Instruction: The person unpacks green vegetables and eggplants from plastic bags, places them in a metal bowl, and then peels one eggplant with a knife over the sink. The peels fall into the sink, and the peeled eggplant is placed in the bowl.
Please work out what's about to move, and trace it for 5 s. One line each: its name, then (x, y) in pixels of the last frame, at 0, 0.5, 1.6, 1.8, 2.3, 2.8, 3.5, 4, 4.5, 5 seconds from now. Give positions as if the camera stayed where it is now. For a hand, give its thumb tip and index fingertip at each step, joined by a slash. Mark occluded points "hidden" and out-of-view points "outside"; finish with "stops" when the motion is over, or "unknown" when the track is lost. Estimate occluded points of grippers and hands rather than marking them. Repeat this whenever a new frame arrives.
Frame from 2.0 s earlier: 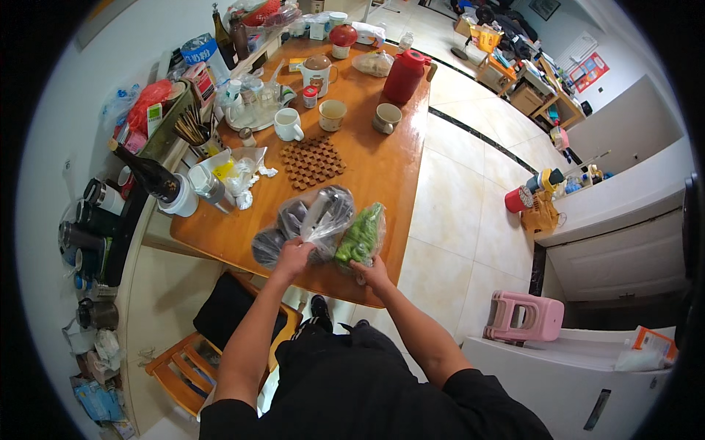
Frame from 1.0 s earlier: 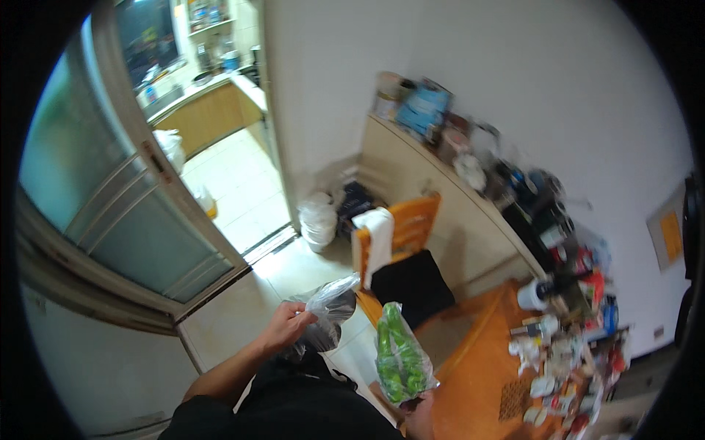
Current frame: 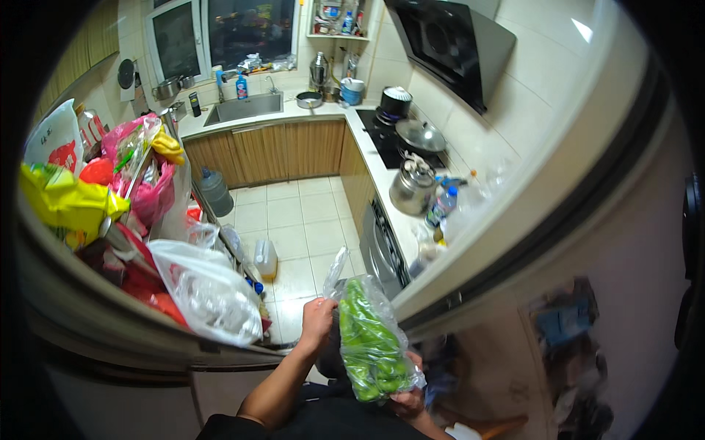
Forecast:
clear plastic bag of eggplants: (333, 330) (311, 192) (212, 116) (206, 114) (192, 115) (191, 121) (191, 132) (192, 126) stops
clear plastic bag of green peppers: (372, 341) (379, 247) (264, 105) (254, 101) (238, 99) (234, 100) (224, 111) (218, 97) (210, 101) (211, 98)
left hand: (335, 302)/(335, 312) (301, 157)/(303, 162) (205, 116)/(208, 116) (196, 111)/(198, 111) (186, 111)/(186, 113) (190, 118)/(186, 121) (189, 132)/(177, 141) (190, 126)/(182, 136) (210, 104)/(208, 107) (206, 102)/(205, 104)
right hand: (394, 397)/(403, 353) (397, 279)/(404, 256) (276, 103)/(272, 104) (264, 99)/(261, 99) (245, 97)/(245, 96) (240, 97)/(240, 98) (231, 107)/(230, 110) (223, 99)/(223, 95) (213, 99)/(213, 96) (220, 92)/(221, 92)

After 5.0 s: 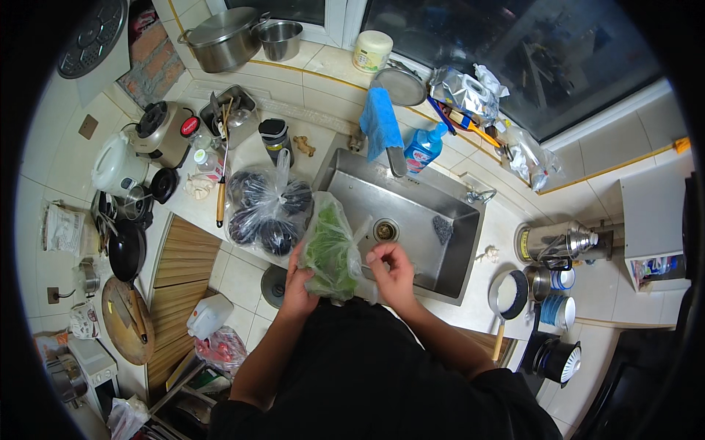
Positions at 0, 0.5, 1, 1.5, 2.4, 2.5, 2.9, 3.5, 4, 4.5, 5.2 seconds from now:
clear plastic bag of green peppers: (332, 251) (315, 265) (306, 299) (326, 277) (323, 291) (323, 299) (305, 345) (279, 351) (285, 367) (328, 357) (447, 282)
steel bowl: hidden hidden hidden hidden hidden hidden outside outside outside (260, 385) (366, 217)
left hand: (311, 269)/(309, 237) (282, 266)/(308, 252) (284, 271)/(313, 272) (322, 286)/(316, 272) (267, 291)/(273, 278) (290, 291)/(290, 276) (252, 363)/(250, 354) outside outside (286, 398)/(285, 391) (347, 234)/(340, 236)
right hand: (366, 260)/(368, 254) (351, 269)/(346, 238) (350, 301)/(335, 293) (347, 276)/(345, 272) (351, 273)/(341, 265) (342, 292)/(330, 275) (312, 326)/(311, 327) (296, 350)/(302, 352) (300, 370)/(305, 367) (353, 359)/(358, 357) (458, 299)/(453, 304)

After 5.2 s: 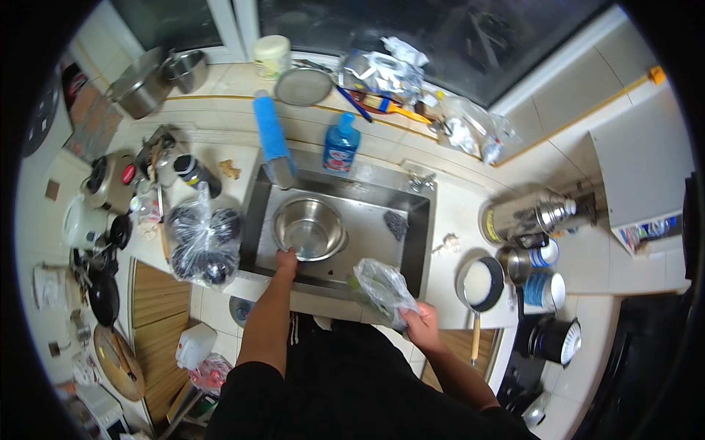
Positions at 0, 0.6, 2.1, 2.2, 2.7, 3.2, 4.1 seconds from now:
clear plastic bag of green peppers: (382, 290) (350, 272) (276, 317) (274, 319) (278, 326) (290, 313) (346, 348)
long green pepper: hidden hidden (318, 229) (307, 228) (305, 238) stops
left hand: (293, 248)/(289, 251) (323, 272)/(327, 272) (267, 347)/(272, 339) (269, 348)/(272, 340) (272, 339)/(276, 332) (266, 322)/(263, 316) (340, 338)/(339, 321)
right hand: (398, 308)/(394, 314) (383, 277)/(380, 288) (339, 222)/(343, 222) (329, 228)/(331, 228) (341, 305)/(325, 267) (336, 284)/(324, 289) (351, 301)/(338, 319)

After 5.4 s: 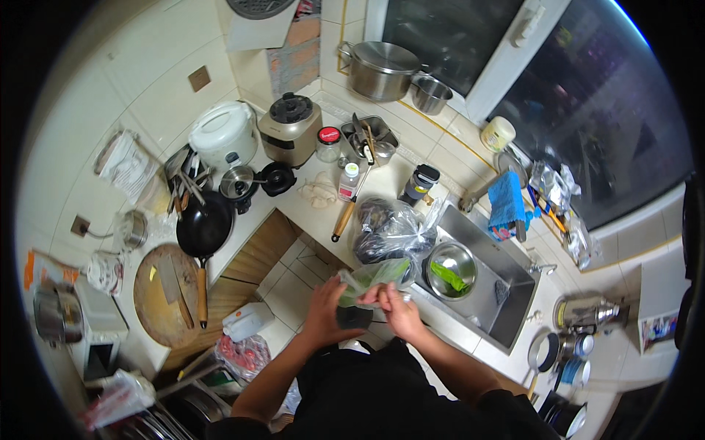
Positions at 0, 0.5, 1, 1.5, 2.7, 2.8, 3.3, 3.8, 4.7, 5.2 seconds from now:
clear plastic bag of eggplants: (391, 231) (391, 231) (391, 231) (389, 239) (390, 246) (388, 248) stops
clear plastic bag of green peppers: (374, 282) (297, 213) (312, 184) (326, 191) stops
left hand: (350, 308)/(345, 289) (292, 226)/(291, 215) (317, 198)/(310, 184) (363, 240)/(365, 226) (432, 210)/(436, 210) (425, 210)/(430, 208) (407, 230)/(405, 226) (405, 231)/(407, 227) (410, 198)/(411, 198) (390, 213)/(389, 211)
right hand: (392, 283)/(387, 309) (386, 313)/(384, 309) (412, 333)/(408, 333) (428, 230)/(428, 235) (414, 241)/(410, 241) (410, 243)/(411, 240) (422, 251)/(421, 248) (417, 232)/(419, 229) (426, 224)/(418, 228) (425, 243)/(428, 241)

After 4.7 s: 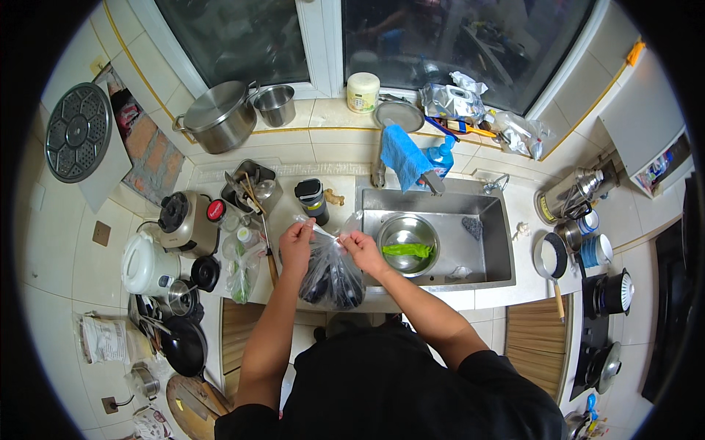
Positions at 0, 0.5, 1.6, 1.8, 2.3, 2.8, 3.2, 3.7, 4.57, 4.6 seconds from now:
clear plastic bag of eggplants: (329, 275) (330, 275) (329, 272) (333, 272) (323, 274) (327, 271) (327, 274) (321, 281) (321, 263) (318, 264)
round dark purple eggplant: hidden hidden hidden (336, 258) (325, 257) (334, 257) (334, 258) (310, 253) (426, 276) (433, 274)
left hand: (310, 223)/(312, 222) (305, 245)/(304, 244) (327, 283)/(318, 276) (313, 260)/(295, 234) (298, 240)/(295, 239) (313, 262)/(302, 241) (318, 266)/(303, 235) (295, 240)/(308, 238) (376, 300)/(373, 275) (367, 299)/(364, 276)
right hand: (341, 236)/(338, 243) (357, 248)/(358, 244) (369, 279)/(380, 276) (375, 277)/(370, 254) (326, 271)/(339, 248) (332, 269)/(342, 242) (331, 268)/(343, 242) (329, 259)/(333, 245) (443, 278)/(419, 265) (454, 277)/(428, 265)

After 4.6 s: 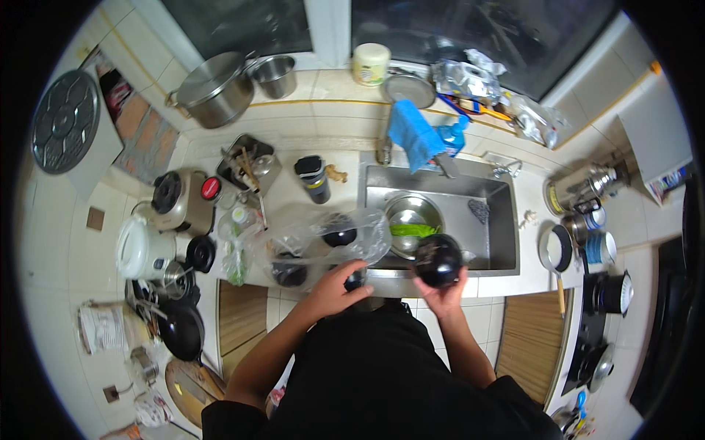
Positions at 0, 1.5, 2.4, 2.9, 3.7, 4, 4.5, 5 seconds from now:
round dark purple eggplant: (438, 261) (435, 241) (407, 238) (410, 239) (402, 224) (419, 222) (459, 234) (449, 244)
left hand: (369, 286)/(365, 261) (307, 263)/(272, 241) (295, 306)/(271, 287) (303, 316)/(280, 296) (368, 351)/(343, 338) (364, 346)/(341, 334) (394, 262)/(387, 245) (303, 260)/(288, 244)
right hand: (460, 266)/(433, 251) (432, 234)/(448, 238) (400, 244)/(425, 233) (404, 245)/(425, 233) (399, 235)/(415, 211) (417, 228)/(435, 213) (458, 233)/(471, 229) (447, 253)/(455, 228)

